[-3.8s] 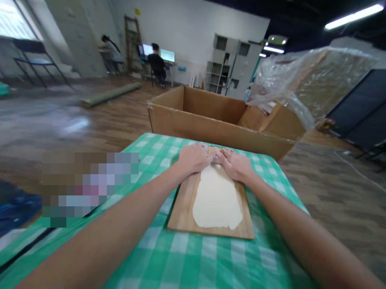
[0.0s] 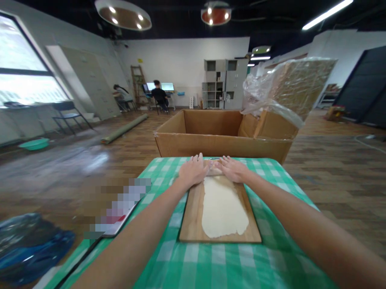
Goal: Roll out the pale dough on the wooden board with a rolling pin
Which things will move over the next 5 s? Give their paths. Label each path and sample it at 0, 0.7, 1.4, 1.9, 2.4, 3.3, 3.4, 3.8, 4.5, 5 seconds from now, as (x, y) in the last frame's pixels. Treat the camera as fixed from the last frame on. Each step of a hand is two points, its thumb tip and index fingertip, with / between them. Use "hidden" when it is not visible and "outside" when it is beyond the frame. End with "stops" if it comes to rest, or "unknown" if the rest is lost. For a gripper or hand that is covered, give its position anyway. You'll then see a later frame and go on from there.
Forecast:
wooden rolling pin: (212, 173) (213, 177) (213, 192) (211, 172) (211, 174) (215, 187) (214, 182) (210, 172) (213, 187) (211, 177)
left hand: (213, 166)/(207, 157) (212, 171)/(205, 164) (210, 207)/(203, 184) (210, 161)/(200, 157) (210, 169)/(204, 167) (212, 191)/(205, 179) (211, 177)/(203, 174) (209, 163)/(202, 165) (213, 192)/(205, 176) (208, 171)/(203, 172)
right hand: (216, 169)/(215, 163) (216, 174)/(222, 162) (226, 228)/(226, 190) (217, 170)/(213, 165) (217, 171)/(220, 162) (224, 205)/(225, 179) (219, 183)/(220, 169) (215, 166)/(211, 163) (220, 201)/(225, 175) (217, 175)/(217, 169)

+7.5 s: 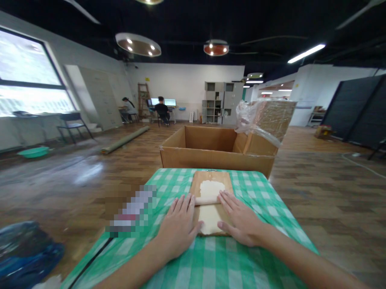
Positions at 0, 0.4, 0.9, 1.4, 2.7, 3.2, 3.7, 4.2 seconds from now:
wooden rolling pin: (206, 201) (205, 187) (205, 180) (205, 191) (204, 186) (207, 199) (204, 182) (205, 183)
left hand: (200, 222)/(196, 199) (203, 188)/(195, 177) (204, 171)/(196, 166) (203, 196)/(196, 184) (203, 181)/(196, 177) (200, 204)/(197, 192) (202, 171)/(195, 167) unknown
right hand: (218, 226)/(219, 197) (211, 186)/(212, 177) (210, 175)/(208, 170) (210, 199)/(214, 181) (208, 185)/(214, 175) (215, 226)/(220, 195) (208, 174)/(211, 172) (209, 178)/(212, 174)

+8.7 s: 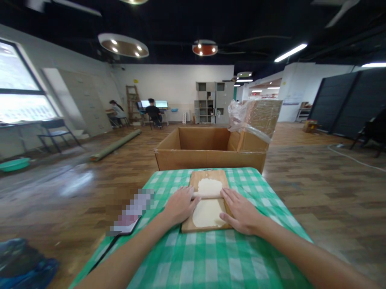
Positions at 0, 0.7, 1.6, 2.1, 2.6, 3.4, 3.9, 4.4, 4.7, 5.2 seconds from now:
wooden rolling pin: (209, 195) (203, 187) (208, 190) (207, 193) (208, 182) (205, 195) (206, 196) (206, 182) (206, 184) (207, 201)
left hand: (199, 197)/(196, 192) (196, 180)/(195, 175) (199, 186)/(195, 181) (200, 195)/(197, 183) (206, 175)/(206, 171) (198, 202)/(197, 191) (197, 192)/(198, 193) (203, 176)/(203, 177) (204, 179)/(202, 179) (205, 214)/(198, 194)
right hand: (220, 216)/(221, 192) (210, 188)/(214, 175) (210, 203)/(215, 186) (209, 202)/(217, 187) (214, 174)/(215, 171) (213, 208)/(215, 189) (212, 200)/(219, 185) (210, 173)/(213, 169) (210, 178)/(214, 173) (210, 223)/(217, 195)

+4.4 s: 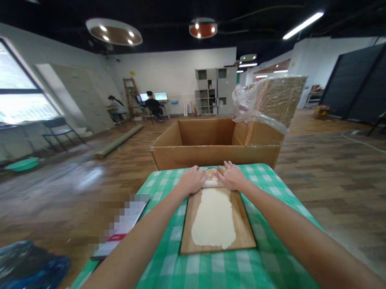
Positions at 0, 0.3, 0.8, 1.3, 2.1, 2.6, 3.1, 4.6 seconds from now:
wooden rolling pin: (210, 184) (211, 188) (212, 214) (212, 200) (210, 185) (223, 212) (223, 195) (224, 206)
left hand: (206, 178)/(206, 177) (207, 182)/(205, 181) (210, 232)/(201, 203) (209, 197)/(204, 184) (205, 180)/(206, 174) (220, 219)/(217, 203) (217, 192)/(215, 185) (221, 212)/(212, 197)
right hand: (215, 174)/(218, 168) (215, 181)/(219, 172) (218, 249)/(224, 205) (215, 202)/(221, 185) (214, 176)/(213, 171) (229, 209)/(227, 187) (226, 203)/(232, 182) (231, 225)/(236, 194)

